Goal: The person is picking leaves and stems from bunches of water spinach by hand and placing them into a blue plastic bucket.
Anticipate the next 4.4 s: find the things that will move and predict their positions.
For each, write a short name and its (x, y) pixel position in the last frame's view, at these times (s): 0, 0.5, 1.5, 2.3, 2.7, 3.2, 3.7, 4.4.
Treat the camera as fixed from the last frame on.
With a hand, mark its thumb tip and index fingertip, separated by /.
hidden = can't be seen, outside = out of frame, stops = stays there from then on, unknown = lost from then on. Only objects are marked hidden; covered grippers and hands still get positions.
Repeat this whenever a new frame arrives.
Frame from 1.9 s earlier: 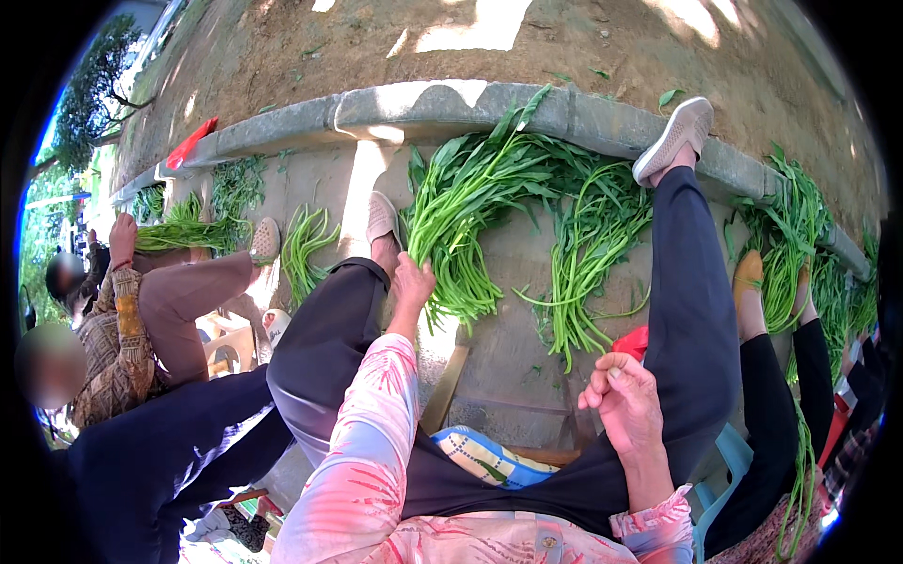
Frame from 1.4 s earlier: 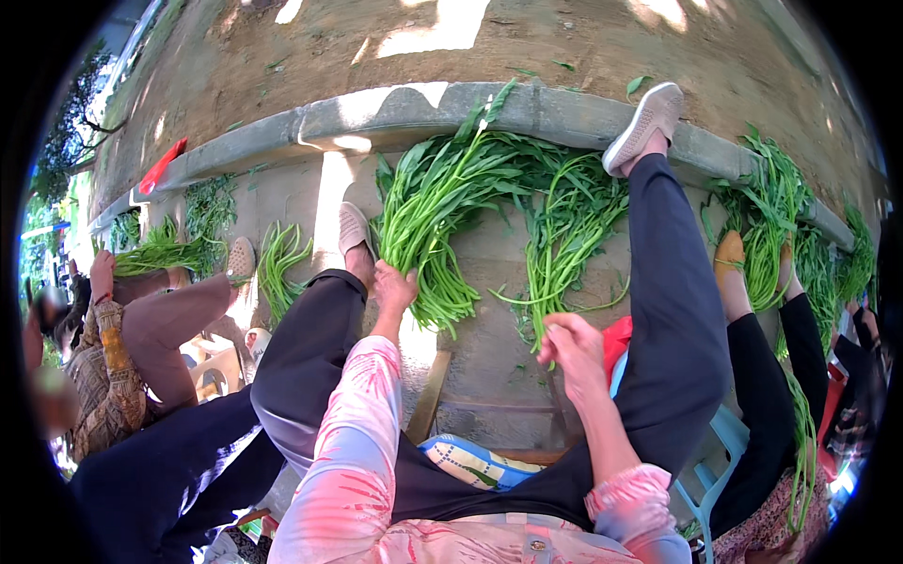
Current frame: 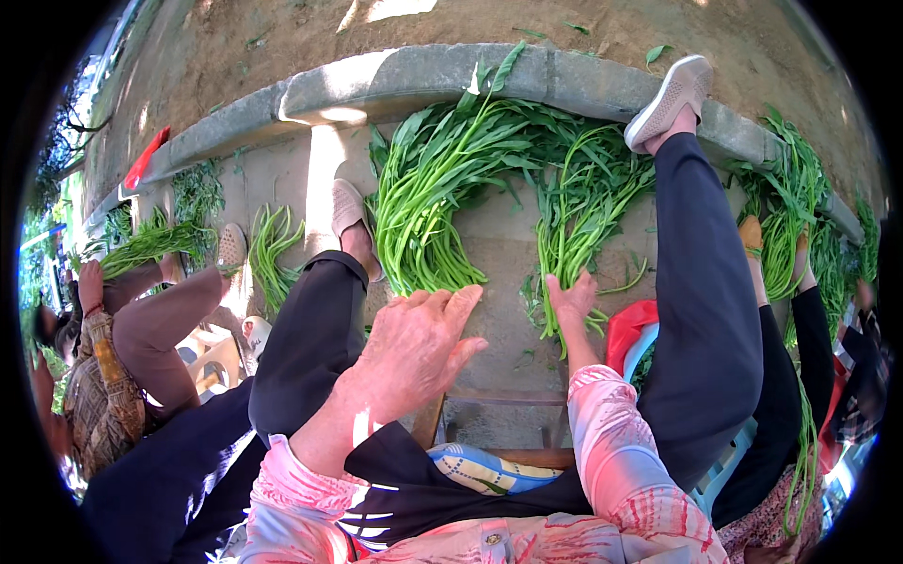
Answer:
small bunch of water spinach: (576, 226) (575, 214) (578, 217) (583, 235) (616, 280) hidden hidden hidden
left hand: (477, 345)/(474, 290) (471, 347)/(475, 286) (475, 335)/(475, 286) (480, 326)/(478, 277) (502, 318)/(497, 271) (583, 523)/(575, 418) outside unknown
right hand: (550, 280)/(581, 269) (545, 282)/(564, 275) (544, 276)/(545, 269) (568, 270)/(576, 271) (556, 267)/(576, 268) (539, 460)/(576, 455) outside unknown

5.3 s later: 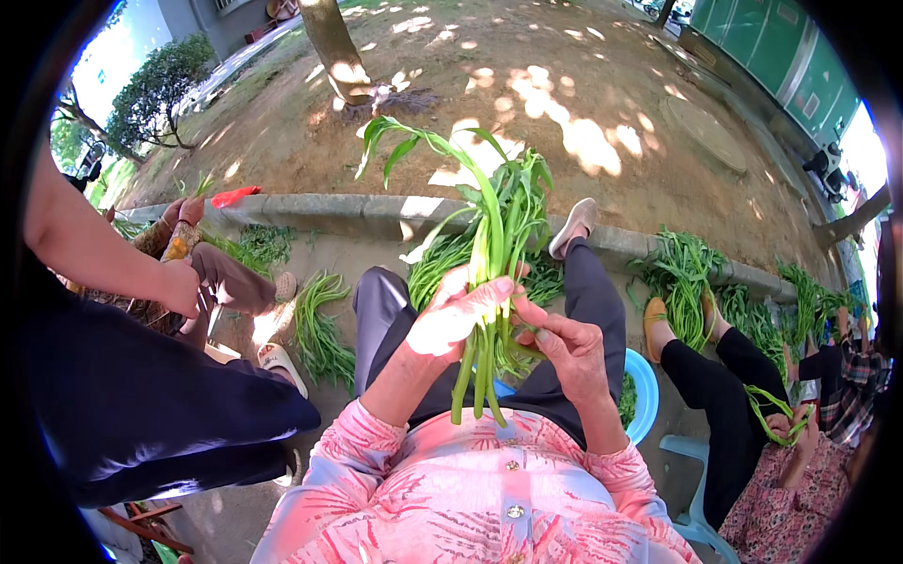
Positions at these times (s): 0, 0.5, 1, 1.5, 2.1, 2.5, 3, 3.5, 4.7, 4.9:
small bunch of water spinach: (497, 254) (492, 278) stops
left hand: (505, 278)/(523, 272) (493, 272)/(520, 269) (501, 283)/(520, 275) (502, 298)/(521, 287) (495, 297)/(514, 289) (496, 301)/(515, 288) (495, 303)/(513, 289) (491, 304)/(521, 289) (500, 306)/(516, 300) (506, 310)/(516, 306)
right hand: (539, 335)/(526, 322) (547, 335)/(538, 325) (534, 340)/(530, 332) (543, 329)/(537, 324) (536, 327)/(524, 316) (514, 333)/(504, 312) (517, 340)/(524, 338) (558, 303)/(552, 310) (563, 303)/(559, 309) (547, 305)/(540, 308)

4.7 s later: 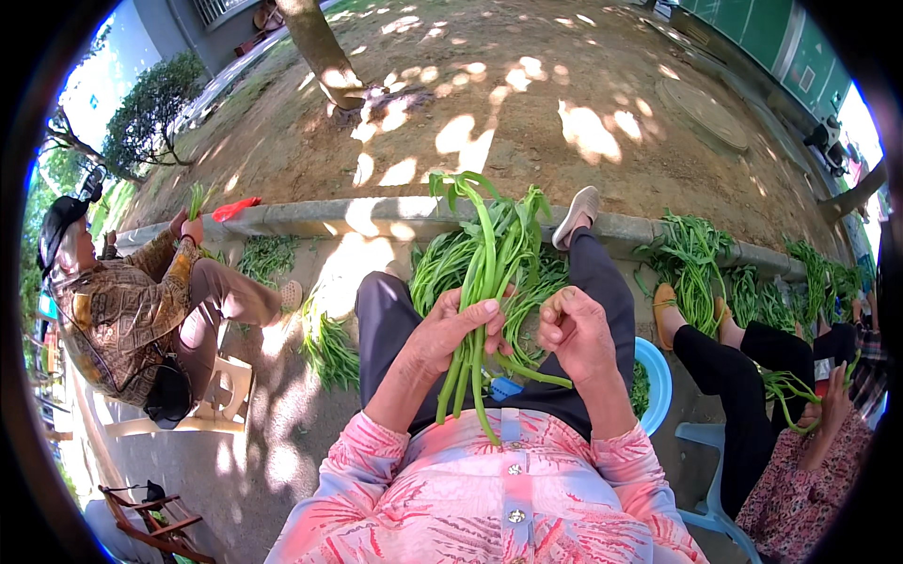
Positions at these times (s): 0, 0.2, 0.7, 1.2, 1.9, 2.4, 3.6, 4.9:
left hand: (496, 302)/(513, 295) (503, 306)/(513, 302) (506, 313)/(504, 314) (502, 310)/(501, 313) (503, 308)/(500, 310) (502, 312)/(500, 315) (497, 316)/(492, 319) (506, 321)/(504, 327)
right hand: (562, 296)/(559, 301) (546, 298)/(540, 302) (544, 286)/(541, 289) (568, 285)/(564, 283) (538, 307)/(535, 302) (528, 322)/(526, 317) (548, 297)/(539, 303) (540, 280)/(534, 274)

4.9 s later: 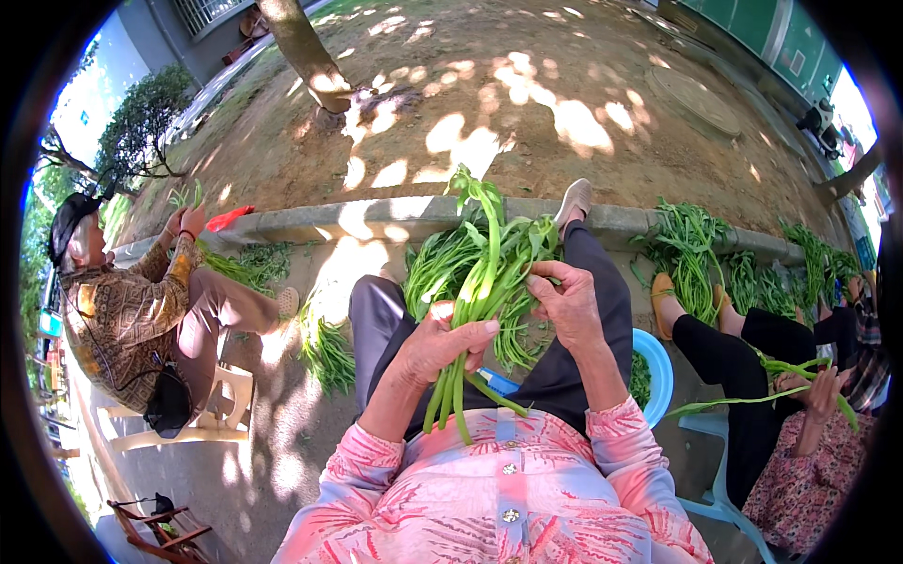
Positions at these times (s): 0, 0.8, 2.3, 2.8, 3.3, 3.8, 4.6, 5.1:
small bunch of water spinach: (487, 279) (455, 272) (455, 265) (445, 260) (464, 259) (441, 263) (465, 260) (473, 274)
left hand: (494, 323)/(493, 329) (449, 284)/(470, 286) (440, 219)/(460, 227) (424, 217)/(445, 226) (457, 227)/(478, 236) (420, 218)/(433, 229) (456, 234)/(474, 244) (480, 234)/(489, 250)
right hand: (530, 279)/(524, 273) (574, 280)/(566, 286) (529, 339)/(517, 354) (524, 338)/(514, 341) (504, 375)/(500, 392) (601, 355)/(595, 356) (492, 371)/(494, 381) (522, 365)/(525, 364)

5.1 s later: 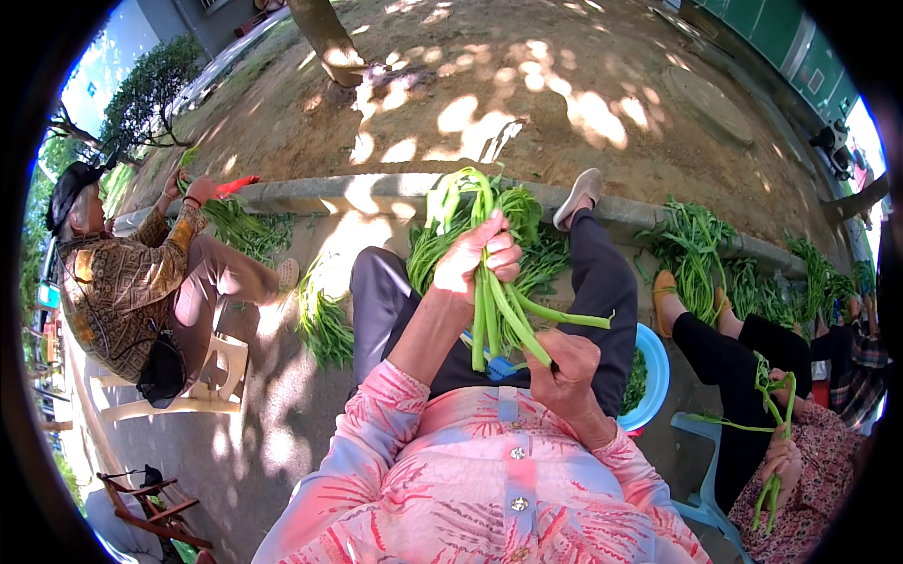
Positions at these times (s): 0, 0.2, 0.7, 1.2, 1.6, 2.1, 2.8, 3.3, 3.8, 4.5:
small bunch of water spinach: (483, 250) (445, 236) (459, 228) (482, 227) (472, 226) (445, 206) (466, 219) (478, 257) (469, 238) (492, 217)
left hand: (492, 210)/(500, 227) (437, 195)/(435, 213) (475, 214)/(464, 230) (510, 229)/(495, 246) (491, 210)/(482, 231) (459, 178)/(451, 204) (487, 211)/(475, 233) (483, 220)/(485, 236) (483, 224)/(473, 242) (506, 243)/(519, 238)
right hand: (528, 346)/(531, 345) (555, 377)/(552, 376) (544, 319)/(531, 323) (519, 356)/(518, 354) (533, 346)/(536, 350) (584, 321)/(578, 333) (537, 341)/(523, 353) (598, 313)/(592, 335) (564, 302)/(555, 321) (526, 334)/(514, 358)

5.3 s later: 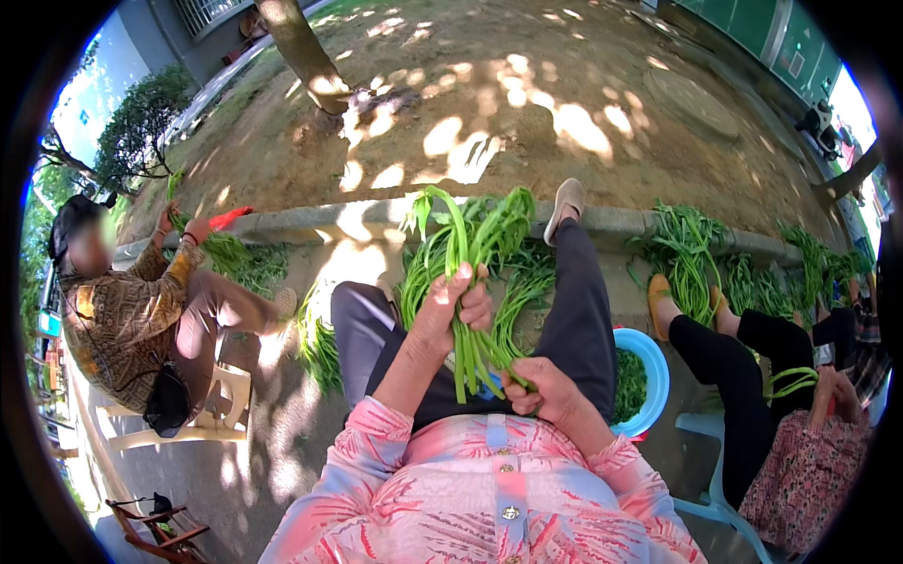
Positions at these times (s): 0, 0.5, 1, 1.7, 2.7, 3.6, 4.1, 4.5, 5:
small bunch of water spinach: (468, 271) (468, 248) (468, 263) (460, 260) (486, 269) (464, 258) (464, 258) (471, 259) (467, 275)
left hand: (464, 262)/(484, 273) (479, 239)/(494, 255) (478, 232)/(484, 249) (473, 236)/(475, 254) (502, 249)/(508, 267) (464, 217)/(477, 235) (470, 218)/(481, 233) (483, 222)/(492, 238) (469, 229)/(479, 246)
right hand: (515, 361)/(508, 383) (509, 352)/(506, 384) (503, 362)/(503, 385) (519, 349)/(511, 359) (494, 363)/(508, 371) (502, 357)/(494, 362) (488, 365)/(479, 368) (488, 373)/(487, 389) (494, 366)/(507, 375)

